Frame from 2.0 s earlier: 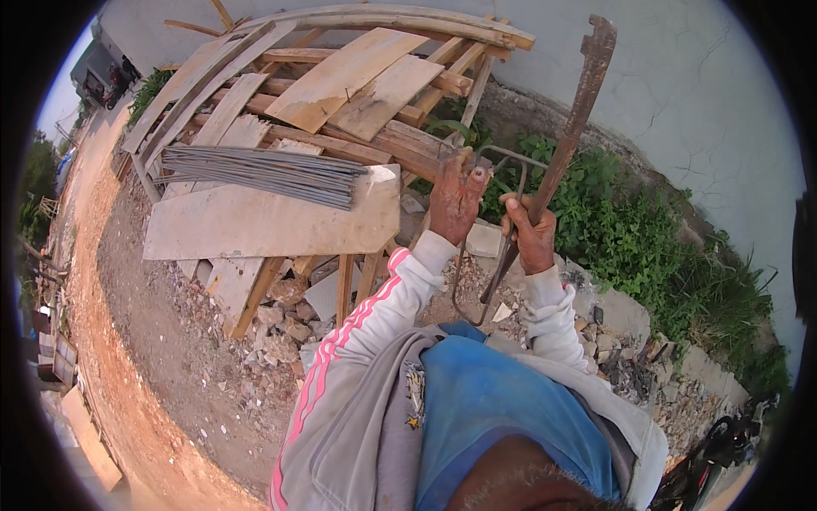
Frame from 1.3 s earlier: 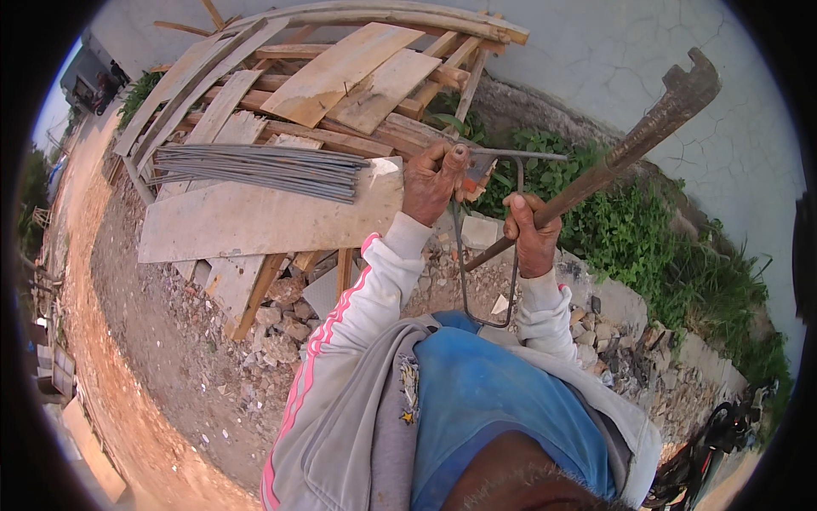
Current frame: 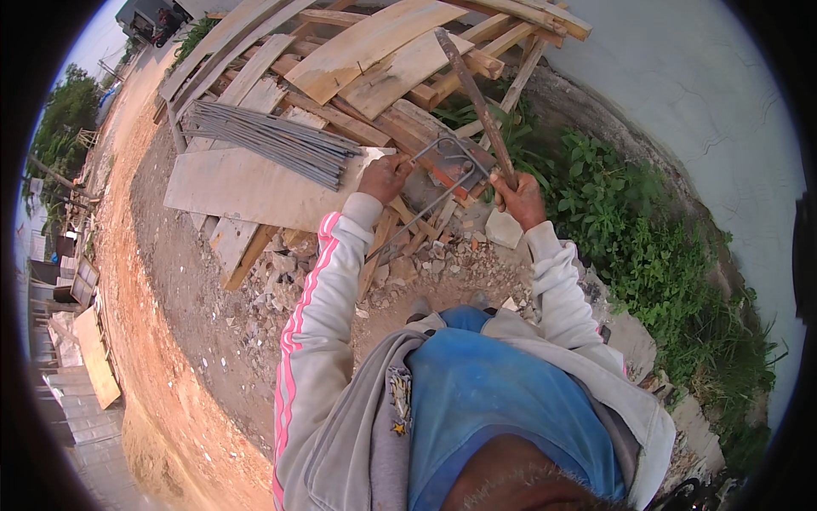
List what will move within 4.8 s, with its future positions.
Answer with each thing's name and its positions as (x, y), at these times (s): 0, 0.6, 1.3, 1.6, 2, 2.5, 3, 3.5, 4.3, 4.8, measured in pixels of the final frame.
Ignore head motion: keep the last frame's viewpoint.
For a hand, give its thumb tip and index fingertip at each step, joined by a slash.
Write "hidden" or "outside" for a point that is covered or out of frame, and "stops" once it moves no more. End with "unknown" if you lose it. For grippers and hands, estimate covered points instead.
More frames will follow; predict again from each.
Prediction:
rusty rebar bending bar: (495, 138) (496, 159) (494, 155) (496, 158) (566, 199) (577, 193) (581, 180) (580, 196) (535, 300) (530, 288)
rectangular rebar stirrup: (415, 194) (410, 200) (401, 202) (400, 203) (403, 202) (403, 207) (400, 209) (399, 205) (411, 204) (426, 201)
left hand: (410, 166)/(410, 163) (407, 170)/(404, 166) (442, 210)/(423, 152) (440, 208)/(426, 150) (437, 206)/(432, 146) (435, 204)/(434, 143) (433, 207)/(433, 144) (432, 205)/(432, 146) (454, 204)/(443, 143) (457, 204)/(445, 142)
right hand: (492, 176)/(495, 187) (487, 183)/(488, 193) (485, 181)/(486, 190) (487, 182)/(490, 191) (583, 236)/(593, 238) (596, 207)/(608, 207) (597, 186)/(607, 182) (597, 199)/(604, 197) (526, 307)/(539, 315) (531, 344)/(531, 363)

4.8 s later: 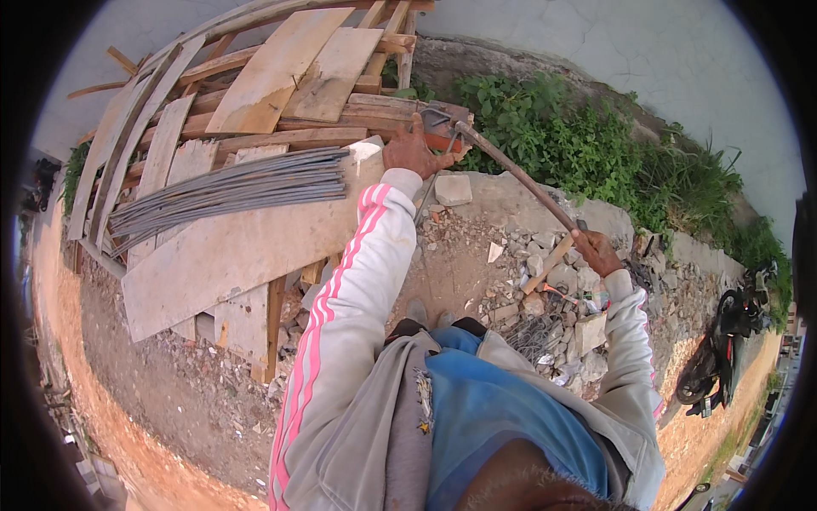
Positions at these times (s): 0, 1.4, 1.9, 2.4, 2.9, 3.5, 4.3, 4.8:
rusty rebar bending bar: (543, 195) (548, 219) (510, 253) (456, 282) (452, 292) (419, 285) (525, 332) (442, 427)
rectangular rebar stirrup: (421, 172) (422, 174) (422, 189) (417, 189) (414, 186) (413, 181) (425, 206) (487, 339)
left hand: (452, 160)/(412, 115) (453, 160)/(413, 114) (455, 182)/(429, 132) (436, 219)/(431, 201) (432, 215)/(428, 199) (432, 215)/(427, 197) (417, 219)/(428, 215) (453, 329)/(446, 336)
right hand: (574, 233)/(579, 251) (607, 304)/(610, 328) (525, 370)/(522, 386) (448, 383)/(435, 403) (441, 381)/(435, 402) (400, 376)/(392, 393) (473, 407)/(477, 405) (431, 448)/(432, 453)

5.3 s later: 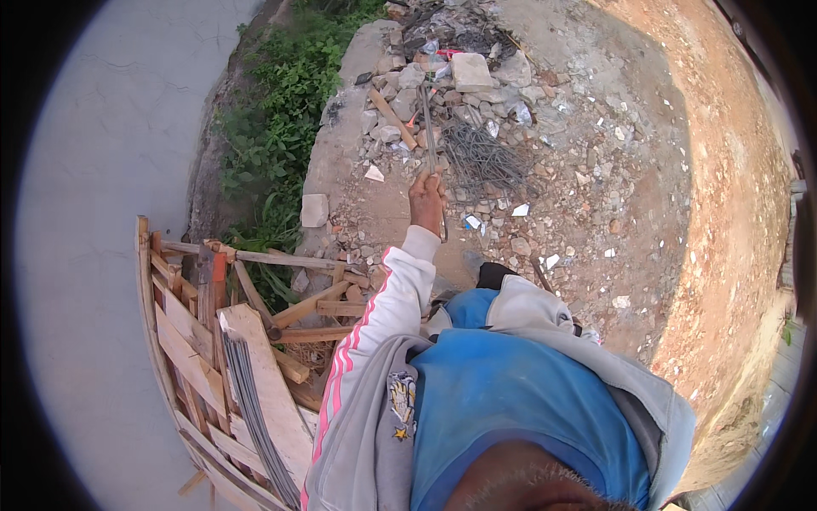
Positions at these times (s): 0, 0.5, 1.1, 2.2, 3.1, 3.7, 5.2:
rusty rebar bending bar: (541, 276) hidden hidden (210, 166) (184, 196) (224, 211) (228, 153)
thin steel rebar rod: hidden hidden hidden (268, 421) (247, 312) (228, 311) (207, 275)
left hand: (439, 177)/(444, 172) (425, 245)/(421, 237) (248, 375)/(239, 375) (261, 390)/(267, 403) (239, 289)/(244, 287) (246, 213)/(251, 210) (198, 281)/(200, 282)
right hand: (565, 312)/(571, 315) (536, 260)/(543, 259) (482, 173)/(490, 170) (259, 197)/(269, 194) (220, 198)/(224, 194) (241, 200)/(247, 192) (255, 156)/(263, 152)

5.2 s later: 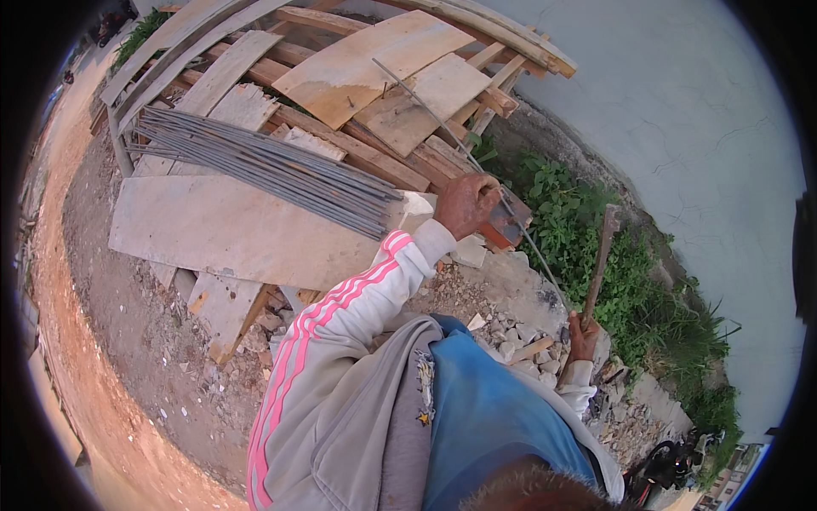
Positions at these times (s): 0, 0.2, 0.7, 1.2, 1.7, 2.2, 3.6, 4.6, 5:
rusty rebar bending bar: (595, 284) (587, 293) (607, 324) (611, 340) (588, 354) (608, 330) (619, 345) (618, 346) (598, 296)
thin steel rebar rod: (489, 181) (496, 191) (527, 237) (537, 263) (528, 266) (537, 261) (548, 271) (527, 257) (518, 227)
left hand: (499, 195)/(493, 188) (530, 280)/(528, 288) (554, 276)/(557, 278) (565, 294)/(565, 300) (560, 328)/(560, 329) (568, 306)/(570, 306) (537, 254)/(544, 253) (534, 272)/(538, 268) (508, 185)/(497, 171)
right hand: (573, 315)/(571, 323) (573, 321)/(574, 331) (598, 352)/(599, 364) (601, 367)/(602, 375) (573, 384)/(574, 393) (600, 357)/(601, 367) (610, 373)/(611, 379) (602, 373)/(604, 379) (581, 332)/(581, 341)

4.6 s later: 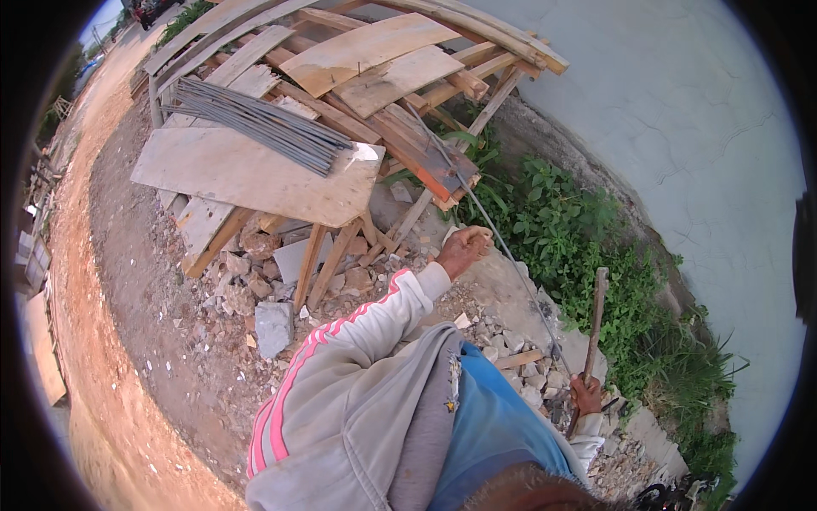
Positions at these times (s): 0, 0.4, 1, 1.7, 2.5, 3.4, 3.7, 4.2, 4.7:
rusty rebar bending bar: (594, 345) (567, 279) (561, 255) (560, 267) (551, 245) (548, 204) (549, 204) (545, 217) (539, 279)
thin steel rebar rod: (495, 236) (464, 183) (441, 149) (451, 155) (468, 188) (464, 204) (461, 205) (458, 201) (471, 190)
left hand: (484, 234)/(492, 234) (441, 132)/(437, 125) (419, 113)/(402, 100) (426, 116)/(410, 98) (427, 116)/(408, 93) (414, 111)/(397, 89) (412, 110)/(395, 90) (413, 110)/(395, 89) (432, 114)/(412, 89)
right hand: (572, 375)/(575, 383) (544, 317)/(546, 329) (545, 287)/(550, 296) (541, 298)/(544, 306) (553, 280)/(565, 287) (551, 211)/(562, 210) (546, 212)/(561, 211) (617, 234)/(627, 238) (573, 362)/(580, 368)

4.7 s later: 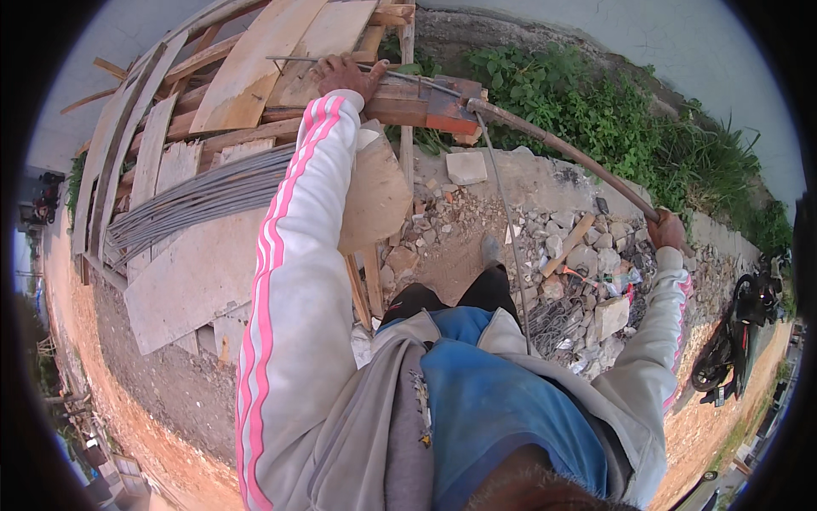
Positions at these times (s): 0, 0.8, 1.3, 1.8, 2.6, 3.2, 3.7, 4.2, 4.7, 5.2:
rusty rebar bending bar: (574, 155) (589, 217) (565, 243) (574, 242) (505, 195) (555, 141) (535, 104) (518, 92) (522, 90) (509, 84)
thin steel rebar rod: (475, 110) (475, 107) (474, 111) (471, 107) (506, 99) (501, 45) (446, 84) (437, 95) (438, 91) (428, 88)
left hand: (383, 62)/(341, 54) (391, 63)/(352, 49) (394, 64)/(354, 49) (393, 68)/(357, 55) (395, 52)/(377, 38) (336, 84)/(319, 92) (338, 219)/(334, 221) (371, 267)/(364, 280) (334, 247)/(321, 253) (354, 245)/(341, 242)
right hand: (649, 213)/(656, 214) (617, 297)/(627, 303) (586, 328)/(593, 334) (594, 328)/(603, 332) (472, 228)/(471, 230) (522, 171)/(522, 163) (540, 149)/(548, 157) (535, 132)/(548, 140) (535, 138)/(546, 149) (529, 130)/(540, 138)

